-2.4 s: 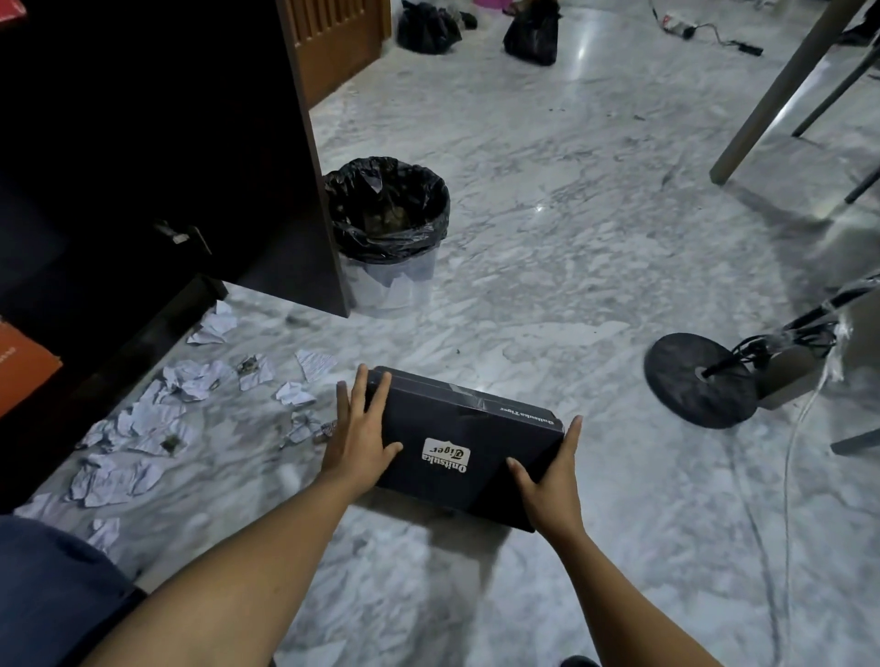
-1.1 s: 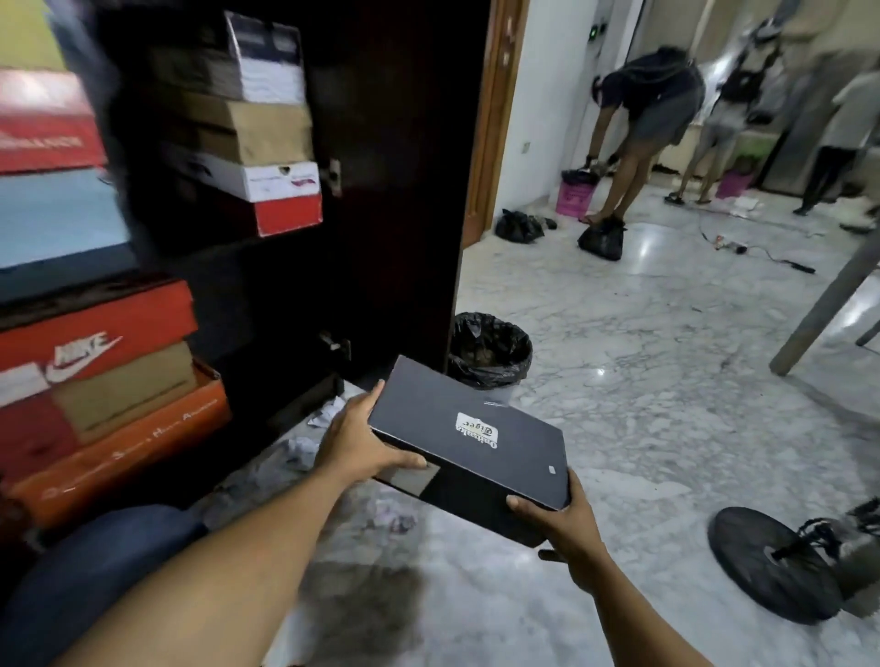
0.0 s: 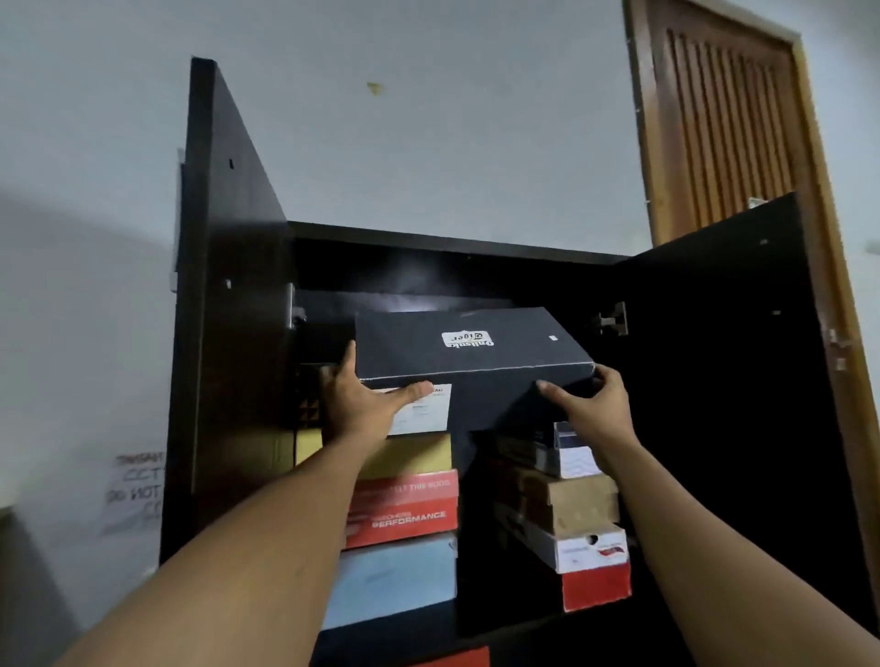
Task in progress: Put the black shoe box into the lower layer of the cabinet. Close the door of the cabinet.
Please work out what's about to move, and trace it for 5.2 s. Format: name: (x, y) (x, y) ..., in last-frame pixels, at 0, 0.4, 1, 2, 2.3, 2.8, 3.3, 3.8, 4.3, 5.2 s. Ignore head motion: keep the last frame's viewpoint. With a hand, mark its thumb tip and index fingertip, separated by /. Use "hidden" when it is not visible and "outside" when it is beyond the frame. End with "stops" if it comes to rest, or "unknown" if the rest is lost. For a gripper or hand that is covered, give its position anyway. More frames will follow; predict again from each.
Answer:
black shoe box: (472, 369) (417, 319) (378, 340) (373, 328) (373, 328) (373, 328) (373, 328) hidden hidden hidden
dark brown cabinet door: (231, 344) (231, 344) (231, 344) (231, 344) (231, 344) (231, 344) (200, 436) (303, 441) (380, 444) (368, 454)
left hand: (433, 384)/(354, 338) (371, 345)/(315, 316) (372, 366)/(337, 330) (388, 388)/(342, 354) (410, 352)/(360, 312) (359, 345)/(360, 256) (207, 345)/(197, 270) (385, 431)/(372, 327) (412, 466)/(422, 382) (381, 500)/(398, 418)
right hand: (539, 386)/(579, 365) (474, 358)/(502, 324) (434, 371)/(445, 367) (458, 399)/(480, 354) (488, 368)/(508, 316) (438, 328)/(469, 272) (191, 203)/(202, 148) (390, 280)/(386, 224) (487, 384)/(497, 326) (435, 459)/(463, 400)

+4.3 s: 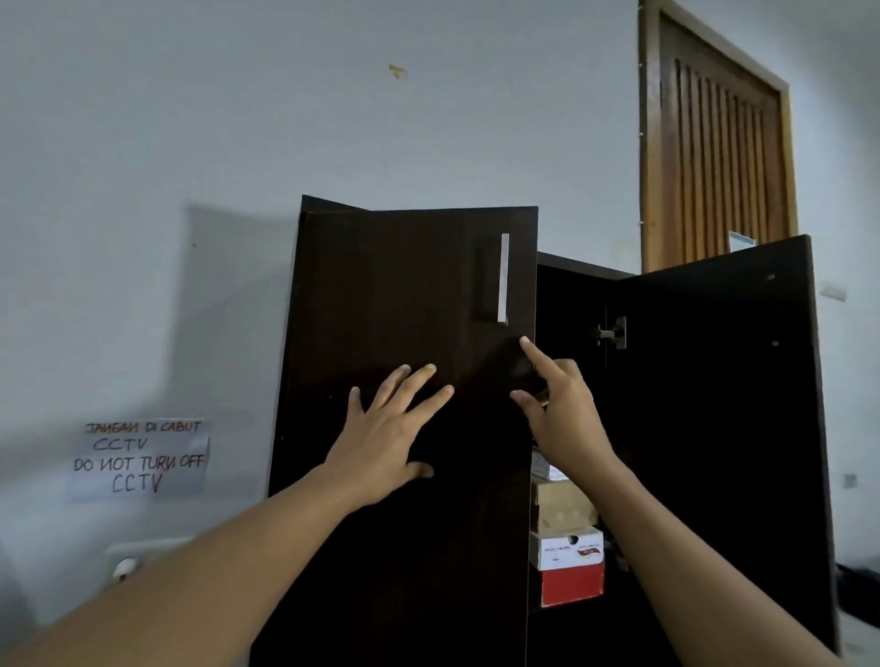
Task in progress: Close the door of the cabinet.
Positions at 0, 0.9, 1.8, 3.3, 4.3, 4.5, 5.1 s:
dark brown cabinet door: (406, 440) (384, 448) outside stops
dark brown cabinet door: (722, 447) (722, 447) (726, 517) (575, 468) (546, 469) outside outside
left hand: (431, 464)/(448, 381) (387, 495)/(412, 414) (780, 490)/(766, 442) (558, 451)/(559, 409) (502, 470)/(499, 424) (479, 537)/(467, 478) outside
right hand: (515, 389)/(529, 333) (444, 458)/(475, 401) (837, 520)/(849, 504) (539, 487)/(562, 456) (502, 509)/(514, 458) (499, 549)/(515, 490) outside

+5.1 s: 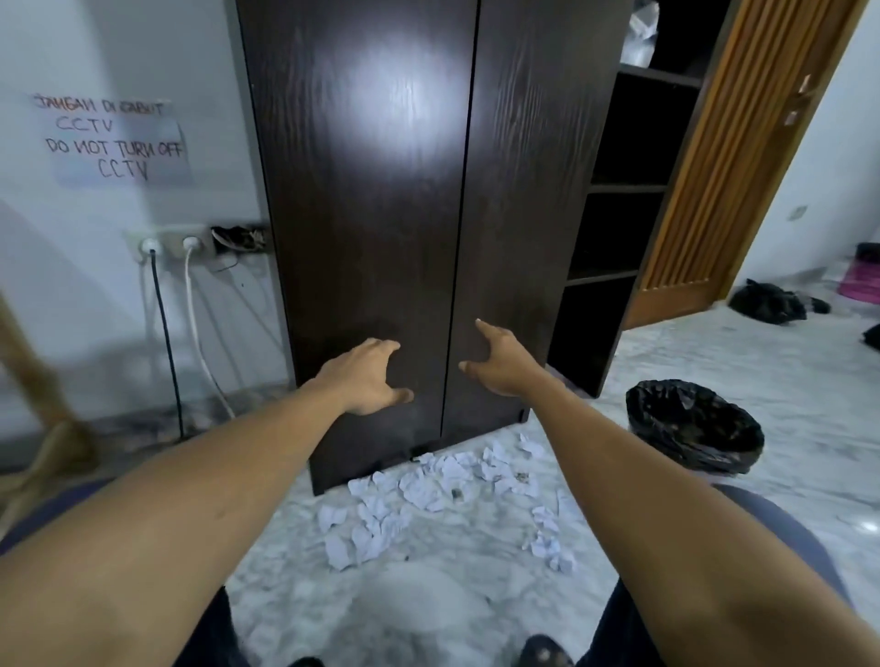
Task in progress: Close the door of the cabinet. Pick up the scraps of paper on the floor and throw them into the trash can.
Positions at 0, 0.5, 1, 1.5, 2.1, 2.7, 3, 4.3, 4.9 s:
handful of white paper scraps: (413, 491) (413, 491) (413, 491) (416, 505) (399, 508) (392, 529) stops
left hand: (417, 394)/(396, 338) (382, 515)/(362, 485) (384, 546)/(356, 519) (398, 539)/(371, 508) (383, 547)/(362, 495) (375, 534)/(369, 511) (377, 528)/(369, 508) (368, 526)/(367, 521) (370, 519)/(360, 510)
right hand: (461, 364)/(481, 320) (459, 504)/(481, 476) (501, 529)/(527, 517) (420, 515)/(431, 489) (392, 522)/(396, 469) (383, 543)/(386, 486) (384, 530)/(382, 493) (370, 542)/(379, 494) (385, 519)/(385, 510)

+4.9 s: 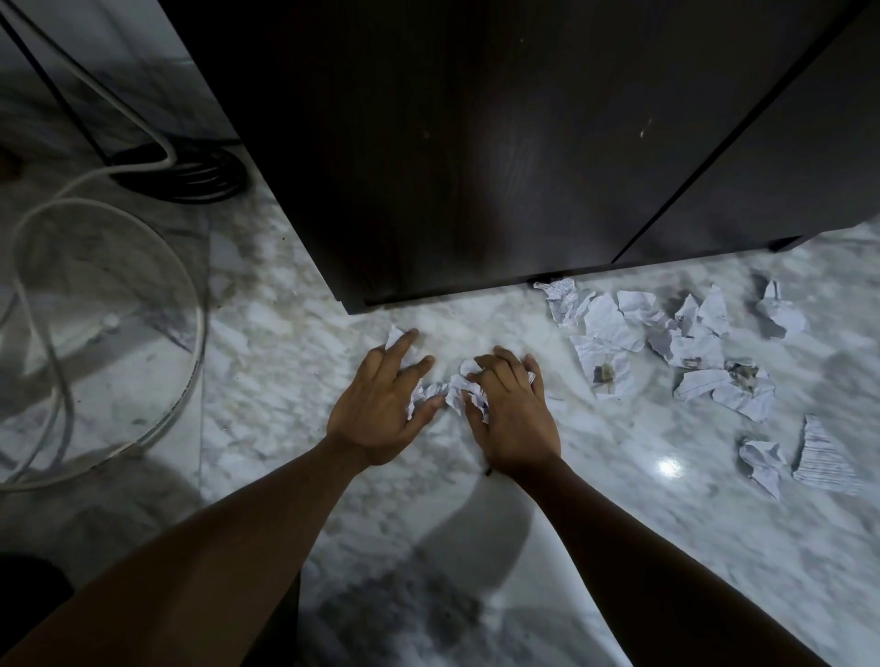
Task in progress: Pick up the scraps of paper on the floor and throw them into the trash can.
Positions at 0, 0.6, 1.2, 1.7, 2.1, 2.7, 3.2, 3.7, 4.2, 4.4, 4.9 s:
handful of white paper scraps: (413, 385) (412, 390) (405, 399) (405, 399) (402, 399) (482, 416) hidden hidden outside outside hidden
handful of white paper scraps: (474, 392) (474, 396) (478, 400) (480, 403) (493, 404) (644, 448) hidden hidden outside outside hidden
left hand: (438, 392)/(426, 359) (409, 392)/(436, 363) (428, 386)/(411, 394) (429, 386)/(412, 392) (426, 386)/(410, 397) (515, 413)/(498, 434) unknown
right hand: (466, 395)/(468, 372) (474, 386)/(472, 374) (462, 392)/(474, 386) (456, 399)/(468, 385) (476, 389)/(480, 391) (621, 426)/(625, 425) unknown

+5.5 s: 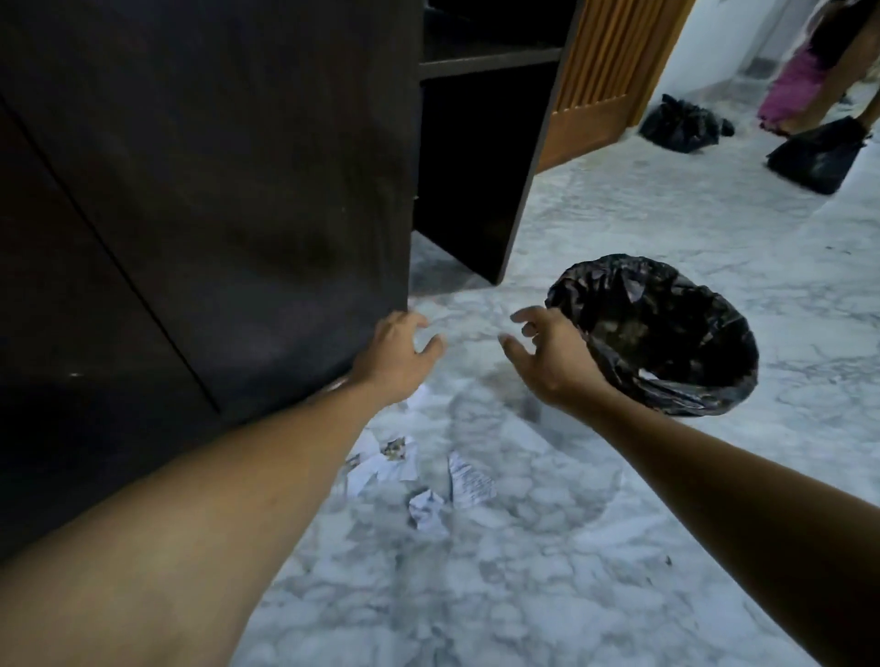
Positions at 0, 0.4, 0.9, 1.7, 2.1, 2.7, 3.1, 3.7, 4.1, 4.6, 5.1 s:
handful of white paper scraps: (279, 472) (279, 472) (307, 440) (305, 445) (310, 470) (321, 482) (324, 493) (318, 495) stops
handful of white paper scraps: (419, 479) (419, 479) (385, 440) (359, 445) (398, 486) (391, 508) (383, 511) (393, 501) (387, 505) (360, 502) (392, 479)
left hand: (441, 336)/(426, 326) (303, 517)/(260, 457) (343, 506)/(326, 433) (323, 478)/(312, 454) (316, 481)/(318, 449) (306, 484)/(334, 459) (341, 504)/(322, 482) (323, 479)/(315, 483) (318, 477)/(330, 465) (319, 479)/(326, 470) (326, 483)/(318, 484)
right hand: (500, 336)/(511, 322) (418, 531)/(455, 447) (355, 490)/(369, 400) (325, 469)/(329, 408) (382, 494)/(379, 477) (368, 472)/(372, 446) (360, 572)/(377, 459) (370, 498)/(381, 475) (372, 513)/(375, 483) (309, 522)/(345, 472) (375, 474)/(377, 470)

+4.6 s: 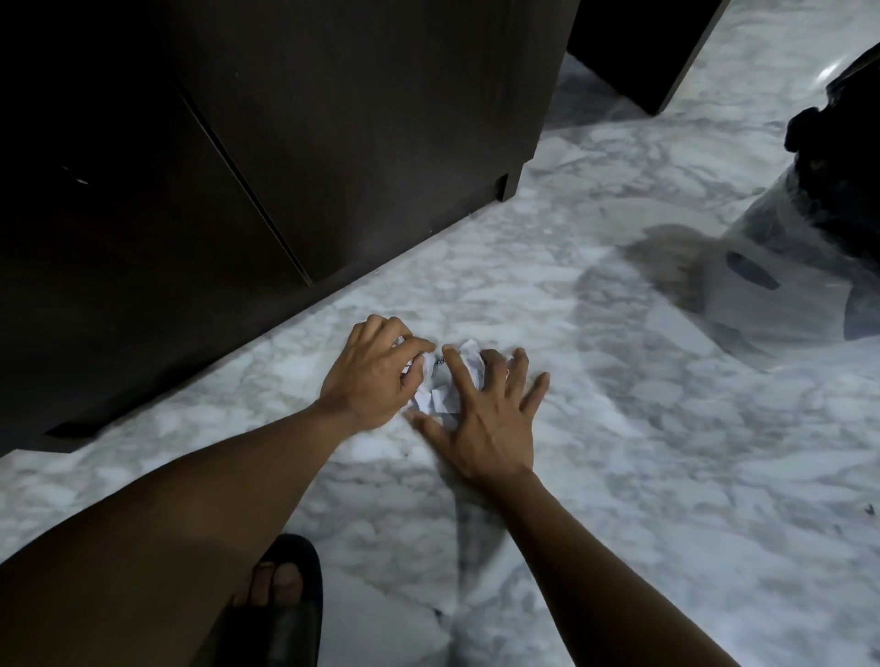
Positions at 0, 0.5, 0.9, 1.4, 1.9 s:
handful of white paper scraps: (411, 371) (409, 368) (415, 386) (702, 213) outside
handful of white paper scraps: (457, 382) (490, 360) (519, 386) outside outside
left hand: (418, 356)/(426, 347) (427, 362)/(416, 361) (428, 375)/(420, 382) (738, 197)/(733, 197) outside
right hand: (410, 406)/(449, 352) (486, 358)/(486, 353) (510, 392)/(509, 369) outside outside

